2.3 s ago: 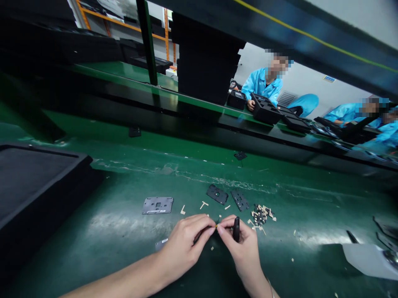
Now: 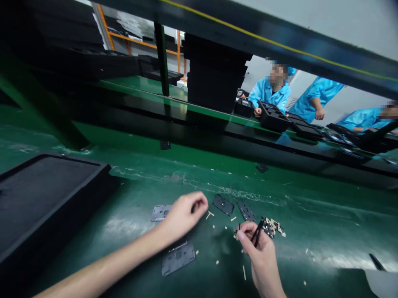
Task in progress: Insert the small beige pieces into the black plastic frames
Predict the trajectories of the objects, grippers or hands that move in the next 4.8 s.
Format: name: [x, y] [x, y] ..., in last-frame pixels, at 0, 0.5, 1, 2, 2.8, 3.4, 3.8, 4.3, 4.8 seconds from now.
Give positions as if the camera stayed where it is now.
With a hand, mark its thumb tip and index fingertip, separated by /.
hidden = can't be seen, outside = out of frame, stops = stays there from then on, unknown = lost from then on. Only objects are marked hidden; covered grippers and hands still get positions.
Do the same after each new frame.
black tweezers: [257, 233] [256, 234] [253, 233] [257, 243] [256, 242] [256, 241] [255, 241] [259, 235] [258, 234]
black plastic frame: [165, 145] [173, 145] [181, 161] [231, 254] [228, 252] [228, 252] [228, 252] [231, 251] [235, 255]
left hand: [205, 202]/[205, 206] [173, 145]/[175, 140] unknown
right hand: [238, 231]/[239, 234] [236, 228]/[238, 235] [235, 232]/[237, 235] [237, 237]/[239, 241] [236, 238]/[238, 243] [235, 237]/[237, 241] [235, 238]/[237, 242] [240, 236]/[240, 237] [241, 238]/[240, 240]

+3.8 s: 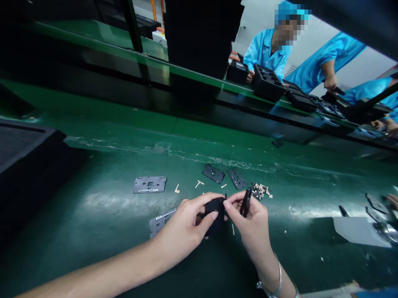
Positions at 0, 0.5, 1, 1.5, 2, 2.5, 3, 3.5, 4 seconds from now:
black tweezers: [246, 204] [250, 198] [248, 197] [245, 196] [254, 204] [251, 210] [250, 205] [246, 204] [244, 203]
black plastic frame: [215, 216] [218, 215] [223, 219] [226, 225] [223, 214] [215, 212] [214, 213] [216, 214] [219, 215]
left hand: [220, 213]/[229, 200] [220, 211]/[227, 194] [224, 213]/[226, 195] [229, 218]/[232, 190] [223, 212]/[224, 187] [218, 215]/[223, 186] [214, 217]/[225, 188] [211, 217]/[230, 192] [210, 214]/[231, 194]
right hand: [225, 202]/[227, 206] [230, 200]/[230, 201] [230, 202]/[230, 203] [231, 206]/[231, 209] [229, 206]/[232, 206] [225, 211]/[229, 210] [224, 213]/[229, 213] [225, 220]/[229, 217] [224, 220]/[227, 216]

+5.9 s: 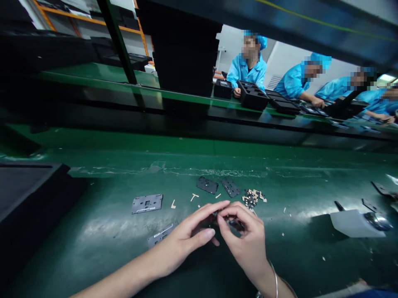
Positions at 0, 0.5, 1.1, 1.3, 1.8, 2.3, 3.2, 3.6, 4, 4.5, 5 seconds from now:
black tweezers: [235, 224] [233, 224] [229, 223] [229, 223] [225, 222] [222, 224] [233, 213] stops
black plastic frame: [211, 222] [203, 223] [213, 228] [213, 225] [212, 225] [214, 226] [191, 235] [189, 236] [191, 234] [194, 230] [192, 230]
left hand: [218, 231]/[229, 204] [216, 230]/[226, 204] [214, 225]/[224, 202] [216, 227]/[225, 202] [215, 227]/[222, 203] [216, 227]/[222, 202] [207, 215]/[225, 201] stops
right hand: [223, 222]/[220, 224] [221, 222]/[218, 223] [221, 224]/[220, 220] [219, 222]/[217, 222] [219, 223]/[217, 223] [218, 223]/[216, 224] [214, 218]/[216, 219] stops

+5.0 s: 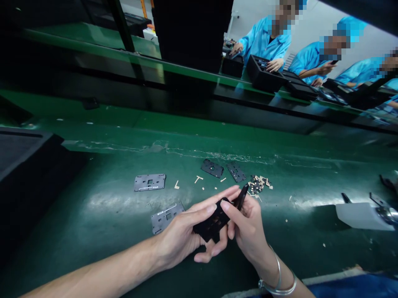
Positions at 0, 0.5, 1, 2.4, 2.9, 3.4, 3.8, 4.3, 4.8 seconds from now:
black tweezers: [241, 198] [241, 196] [239, 198] [241, 194] [256, 121] [254, 195] [238, 229] stops
black plastic frame: [213, 221] [215, 219] [210, 222] hidden [235, 122] [226, 111] [226, 111] [226, 111] hidden
small beige-backed black strip: hidden hidden hidden hidden hidden hidden hidden [246, 191] [217, 199]
left hand: [216, 202]/[234, 189] [215, 201]/[231, 187] [216, 205]/[227, 188] [212, 194]/[225, 181] [192, 169]/[203, 164] [198, 175]/[203, 169] [200, 179]/[205, 173] [208, 186]/[212, 179] [219, 197]/[215, 207]
right hand: [224, 201]/[225, 206] [222, 200]/[226, 207] [222, 199]/[225, 206] [227, 195]/[226, 201] [248, 121]/[247, 122] [244, 195]/[241, 193] [255, 198]/[253, 201] [244, 188]/[246, 191] [216, 192]/[218, 196]

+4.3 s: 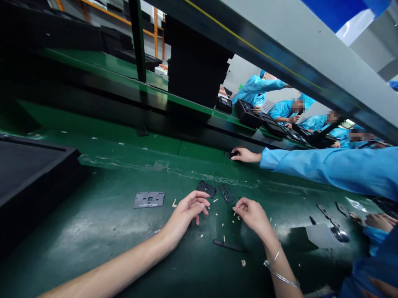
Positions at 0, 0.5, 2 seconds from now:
small beige-backed black strip: [234, 210] [212, 215] [211, 209]
left hand: [207, 203]/[209, 198] [215, 213]/[210, 222] [210, 214]/[211, 225]
right hand: [233, 207]/[234, 211] [212, 209]/[212, 213] [216, 212]/[213, 215]

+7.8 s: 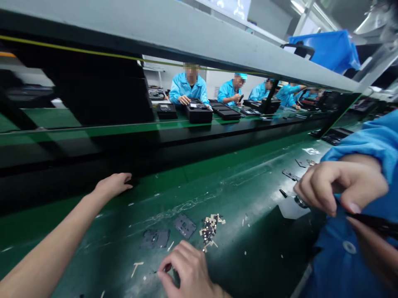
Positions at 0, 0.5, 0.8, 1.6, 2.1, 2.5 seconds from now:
black plastic frame: [132, 180] outside outside stops
small beige-backed black strip: [156, 272] [174, 260] [166, 268] [162, 273] stops
left hand: [137, 179]/[131, 180] [160, 295]/[156, 285] outside outside outside outside
right hand: [165, 272]/[163, 275] [172, 266]/[177, 269] [164, 276]/[170, 277] [161, 280]/[166, 281] stops

